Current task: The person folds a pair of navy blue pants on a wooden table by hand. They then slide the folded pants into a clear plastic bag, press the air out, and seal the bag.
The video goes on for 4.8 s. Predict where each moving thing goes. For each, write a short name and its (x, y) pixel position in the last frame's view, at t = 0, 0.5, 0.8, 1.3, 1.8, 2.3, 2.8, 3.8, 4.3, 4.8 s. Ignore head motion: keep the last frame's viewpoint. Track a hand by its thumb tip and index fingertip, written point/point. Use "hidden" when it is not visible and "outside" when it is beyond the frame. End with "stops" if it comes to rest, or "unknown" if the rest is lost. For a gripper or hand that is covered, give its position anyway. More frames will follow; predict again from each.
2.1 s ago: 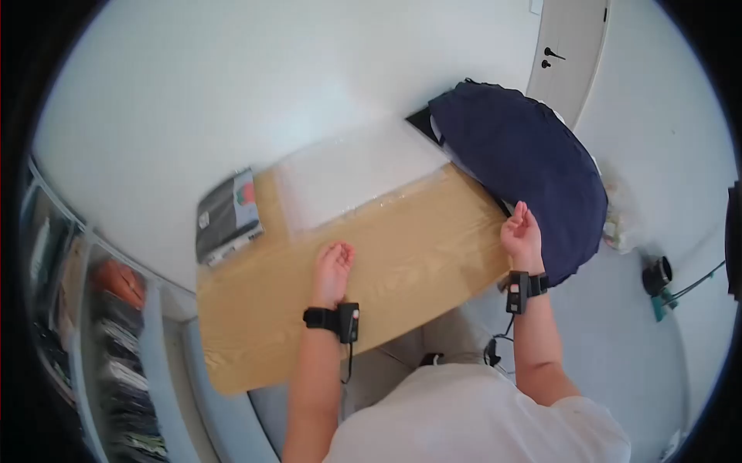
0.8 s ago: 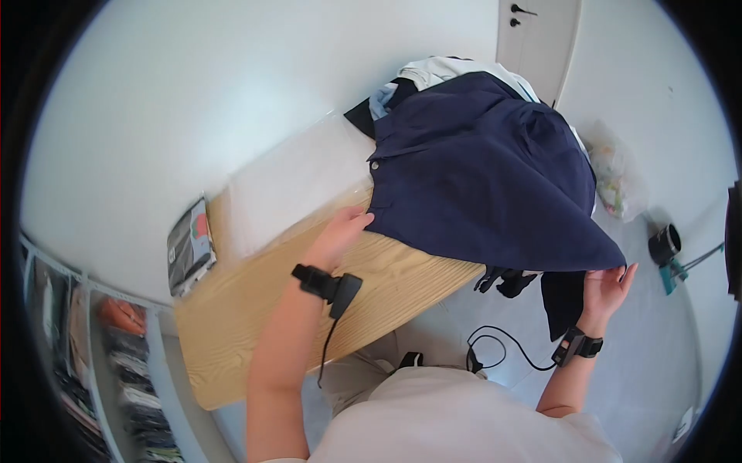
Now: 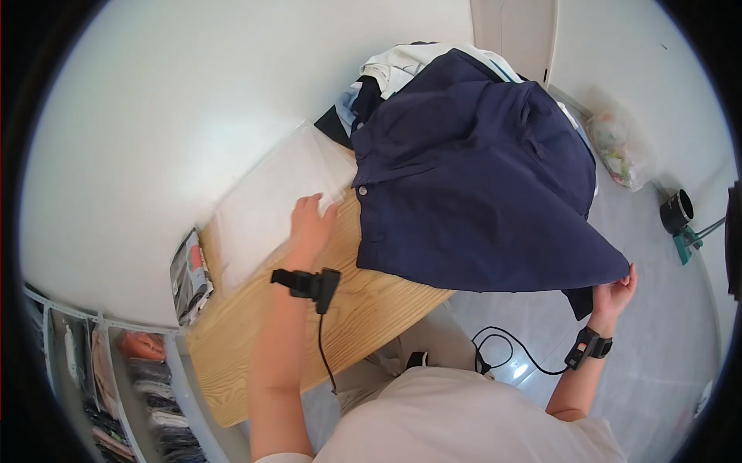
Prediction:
navy blue pants: (478, 194) (478, 195) (479, 196) (462, 200) (274, 287) (296, 341) (327, 334) (327, 326) (327, 325) (305, 338)
left hand: (338, 208)/(314, 195) (328, 208)/(308, 189) (368, 180)/(361, 181) (337, 161)/(337, 156) (108, 332)/(110, 310) (190, 387)/(181, 386) (236, 336)/(226, 291) (251, 309)/(247, 293) (240, 364)/(228, 338) (249, 375)/(214, 345)
right hand: (633, 263)/(628, 285) (632, 264)/(625, 287) (630, 264)/(624, 286) (621, 264)/(615, 274) (515, 294)/(524, 314) (340, 373)/(336, 350) (386, 365)/(373, 354) (421, 363)/(397, 348) (423, 192)/(437, 170) (377, 146)/(385, 141)

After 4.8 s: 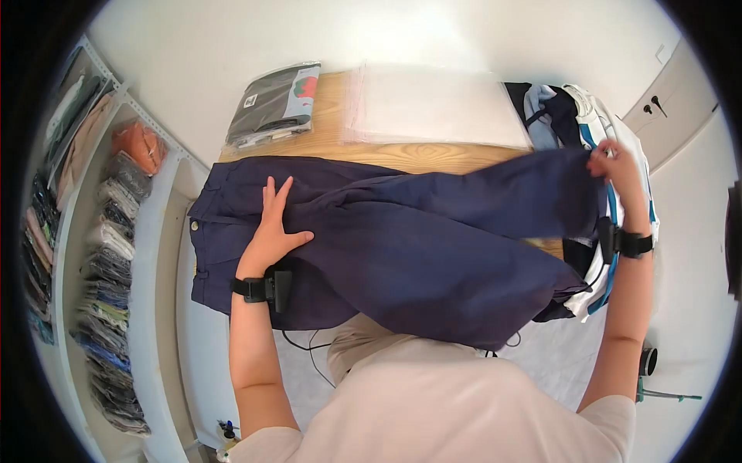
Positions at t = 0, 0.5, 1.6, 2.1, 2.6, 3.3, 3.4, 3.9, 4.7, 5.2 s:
navy blue pants: (388, 237) (380, 225) (397, 210) (396, 178) (410, 200) (386, 220) (385, 222) (405, 219) (377, 216) (385, 214)
left hand: (306, 238)/(292, 179) (320, 236)/(303, 184) (311, 149)/(308, 141) (294, 104)/(291, 103) (272, 264)/(273, 239) (297, 268)/(293, 254) (297, 270)/(294, 255) (220, 298)/(207, 290) (208, 275)/(192, 269) (208, 241)/(189, 233)
right hand: (594, 152)/(596, 153) (610, 126)/(610, 133) (589, 151)/(588, 148) (587, 131)/(587, 127) (560, 288)/(563, 279) (636, 244)/(641, 238) (639, 207)/(645, 201) (598, 258)/(610, 252) (571, 250)/(575, 249) (518, 239)/(521, 228)

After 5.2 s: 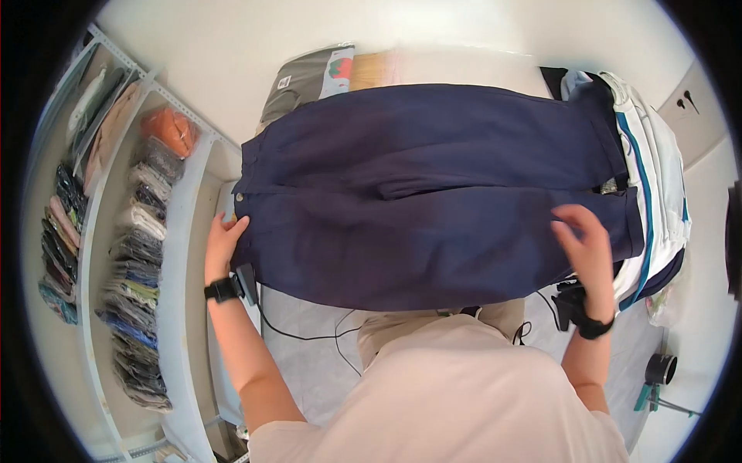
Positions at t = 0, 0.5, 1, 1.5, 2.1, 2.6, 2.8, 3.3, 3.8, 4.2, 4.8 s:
navy blue pants: (423, 194) (399, 184) (385, 183) (469, 129) (522, 220) (585, 255) (577, 254) (458, 245) (426, 249) (462, 209) (494, 150)
left hand: (242, 219)/(223, 211) (250, 193)/(246, 182) (215, 173)/(205, 146) (119, 117)/(95, 90) unknown
right hand: (557, 225)/(560, 214) (397, 199)/(423, 198) (403, 185)/(422, 186) (622, 107)/(621, 107) (668, 202)/(680, 183) (423, 243)/(440, 231) (474, 251)/(496, 221) (573, 238)/(571, 213) (538, 220)/(539, 214) (664, 161)/(666, 153) (709, 178)/(711, 163)

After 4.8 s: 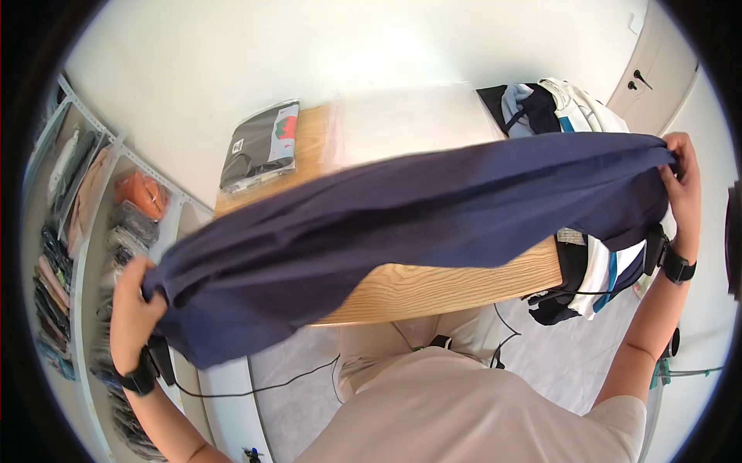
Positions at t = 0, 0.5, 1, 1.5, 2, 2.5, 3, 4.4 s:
navy blue pants: (377, 220) (387, 185) (381, 251) (382, 249) (393, 242) (424, 235) (413, 243) (350, 261)
left hand: (153, 293)/(143, 269) (196, 253)/(199, 234) (210, 281)/(211, 251) (216, 235)/(215, 233) (215, 233)/(208, 233) (273, 276)/(267, 248) (288, 282)/(280, 259) (367, 325)/(380, 315)
right hand: (664, 158)/(663, 141) (646, 174)/(640, 159) (610, 230)/(603, 221) (580, 172)/(590, 164) (582, 174)/(589, 175) (582, 185)/(589, 186) (570, 212)/(577, 193) (325, 201)/(334, 186)

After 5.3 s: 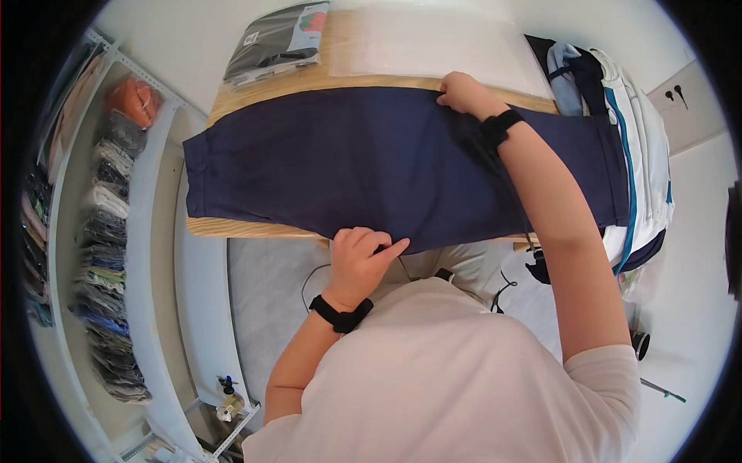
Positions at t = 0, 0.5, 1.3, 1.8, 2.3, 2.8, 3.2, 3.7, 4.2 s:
navy blue pants: (406, 166) (388, 168) (408, 164) (414, 172) (421, 142) (429, 135) (416, 139) (427, 158) (455, 157)
left hand: (389, 249)/(405, 242) (296, 224)/(293, 203) (372, 252)/(359, 240) (337, 212)/(337, 188) (346, 162)/(351, 137) (345, 142)/(351, 143) (347, 155)/(351, 141) (327, 203)/(348, 169) (373, 233)/(358, 220)
right hand: (442, 102)/(443, 91) (426, 225)/(413, 196) (426, 225)/(422, 209) (423, 279)/(417, 272) (415, 213)/(415, 185) (392, 185)/(399, 149) (395, 210)/(386, 200) (500, 239)/(488, 218) (609, 224)/(604, 198)

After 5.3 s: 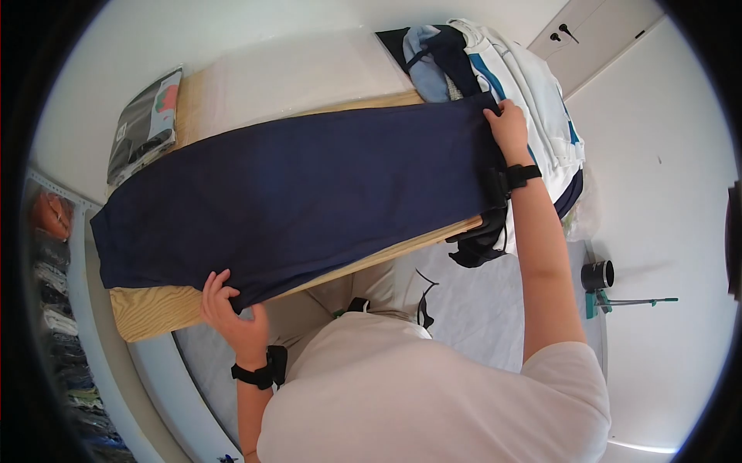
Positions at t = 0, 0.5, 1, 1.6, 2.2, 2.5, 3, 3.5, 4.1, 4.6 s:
navy blue pants: (307, 191) (272, 209) (278, 204) (271, 216) (276, 209) (274, 208) (258, 213) (257, 214) (268, 205) (328, 190)
left hand: (247, 300)/(236, 293) (257, 305)/(239, 296) (269, 292)/(256, 292) (245, 309)/(236, 277) (222, 283)/(216, 278) (213, 290)/(201, 288) (150, 315)/(146, 300) (147, 318)/(141, 285) (212, 255)/(209, 258) (261, 251)/(255, 219)
right hand: (485, 109)/(500, 108) (506, 138)/(516, 136) (516, 120)/(523, 121) (349, 280)/(330, 245) (377, 236)/(376, 226) (362, 218)/(372, 215) (358, 217)/(371, 219) (351, 221)/(363, 222) (350, 216)/(361, 216) (455, 198)/(465, 201)

